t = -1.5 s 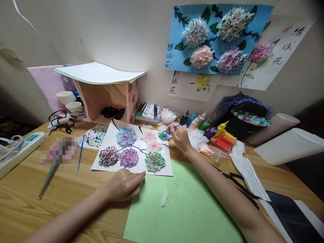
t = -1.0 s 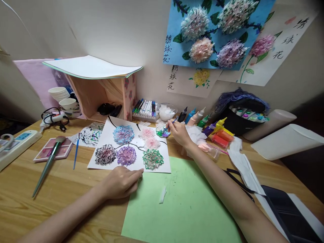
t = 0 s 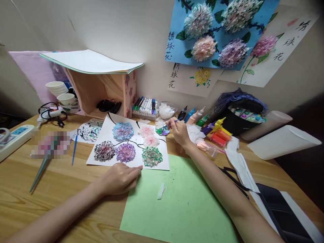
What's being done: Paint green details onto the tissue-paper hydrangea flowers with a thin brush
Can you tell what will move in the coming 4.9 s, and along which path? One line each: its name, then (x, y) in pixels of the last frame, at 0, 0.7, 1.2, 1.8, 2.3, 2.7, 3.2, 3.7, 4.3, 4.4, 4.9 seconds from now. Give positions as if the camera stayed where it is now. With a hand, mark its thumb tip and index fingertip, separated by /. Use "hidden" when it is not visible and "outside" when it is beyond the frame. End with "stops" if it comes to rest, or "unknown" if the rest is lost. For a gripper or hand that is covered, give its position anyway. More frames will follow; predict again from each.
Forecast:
thin blue paintbrush: (172, 122) (183, 175) (181, 179) (179, 180) (182, 181) (183, 179) (186, 175) (187, 169) (191, 165) (190, 164) (173, 129)
left hand: (135, 175)/(143, 170) (136, 178)/(139, 176) stops
right hand: (171, 119)/(168, 126) (182, 172)/(174, 176) (179, 177)/(170, 178) (174, 178)/(167, 179) (178, 179)/(170, 178) (177, 177)/(170, 177) (182, 172)/(174, 173) (185, 164)/(177, 170) (190, 161)/(181, 167) (190, 157)/(182, 164) (170, 126)/(166, 132)

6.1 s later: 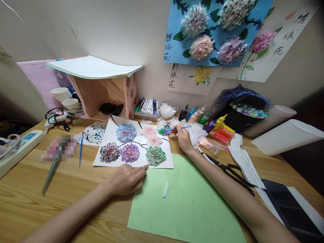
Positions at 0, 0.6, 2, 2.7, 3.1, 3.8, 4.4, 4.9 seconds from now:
thin blue paintbrush: (181, 128) (189, 156) (186, 176) (188, 175) (195, 156) (179, 130) (181, 129) (182, 129)
right hand: (177, 125)/(172, 131) (190, 150)/(184, 157) (181, 174)/(176, 178) (182, 172)/(177, 175) (192, 152)/(185, 154) (175, 127)/(173, 134) stops

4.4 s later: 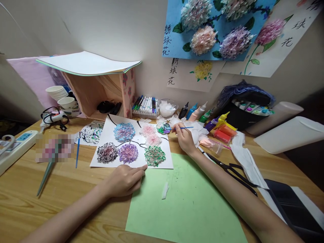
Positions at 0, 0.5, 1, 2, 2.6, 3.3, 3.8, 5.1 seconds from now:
thin blue paintbrush: (181, 128) (181, 127) (179, 128) (178, 131) (178, 132) (193, 166) (186, 177) (185, 177)
right hand: (176, 125)/(173, 131) (176, 125)/(172, 130) (174, 126)/(171, 131) (173, 129)/(170, 134) (173, 130)/(170, 135) (192, 160)/(185, 165) (181, 175)/(174, 177) (179, 176)/(172, 178)

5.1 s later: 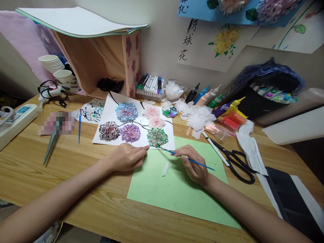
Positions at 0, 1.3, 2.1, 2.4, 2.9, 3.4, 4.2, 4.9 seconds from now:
thin blue paintbrush: (187, 158) (189, 109) (191, 109) (192, 108) (188, 111) (185, 113) (184, 116) (182, 117)
right hand: (181, 157)/(174, 158) (185, 106)/(179, 112) (186, 105)/(180, 111) (188, 104)/(181, 111) (184, 108)/(178, 114) (180, 111)/(176, 116) (178, 113)/(174, 118) (177, 115)/(173, 117)

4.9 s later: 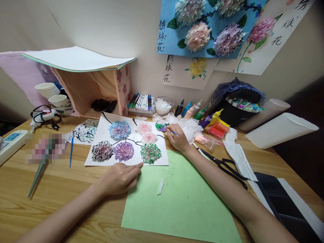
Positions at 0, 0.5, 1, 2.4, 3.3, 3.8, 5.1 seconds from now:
thin blue paintbrush: (172, 132) (177, 130) (190, 169) (184, 168) (187, 168) (187, 165) (176, 127)
right hand: (167, 130)/(164, 132) (171, 129)/(168, 130) (188, 167)/(183, 169) (180, 167)/(175, 168) (183, 166)/(176, 165) (181, 164)/(175, 162) (171, 125)/(167, 128)

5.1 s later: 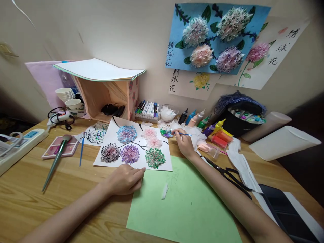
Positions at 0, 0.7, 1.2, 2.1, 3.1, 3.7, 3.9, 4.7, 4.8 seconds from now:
thin blue paintbrush: (181, 134) (182, 134) (178, 135) (176, 136) (179, 136) (185, 177) (183, 175) (181, 176) (184, 177)
right hand: (176, 131)/(172, 134) (176, 131)/(171, 134) (174, 133)/(170, 136) (173, 134)/(169, 136) (175, 133)/(171, 135) (180, 176)/(175, 177) (176, 173)/(172, 173) stops

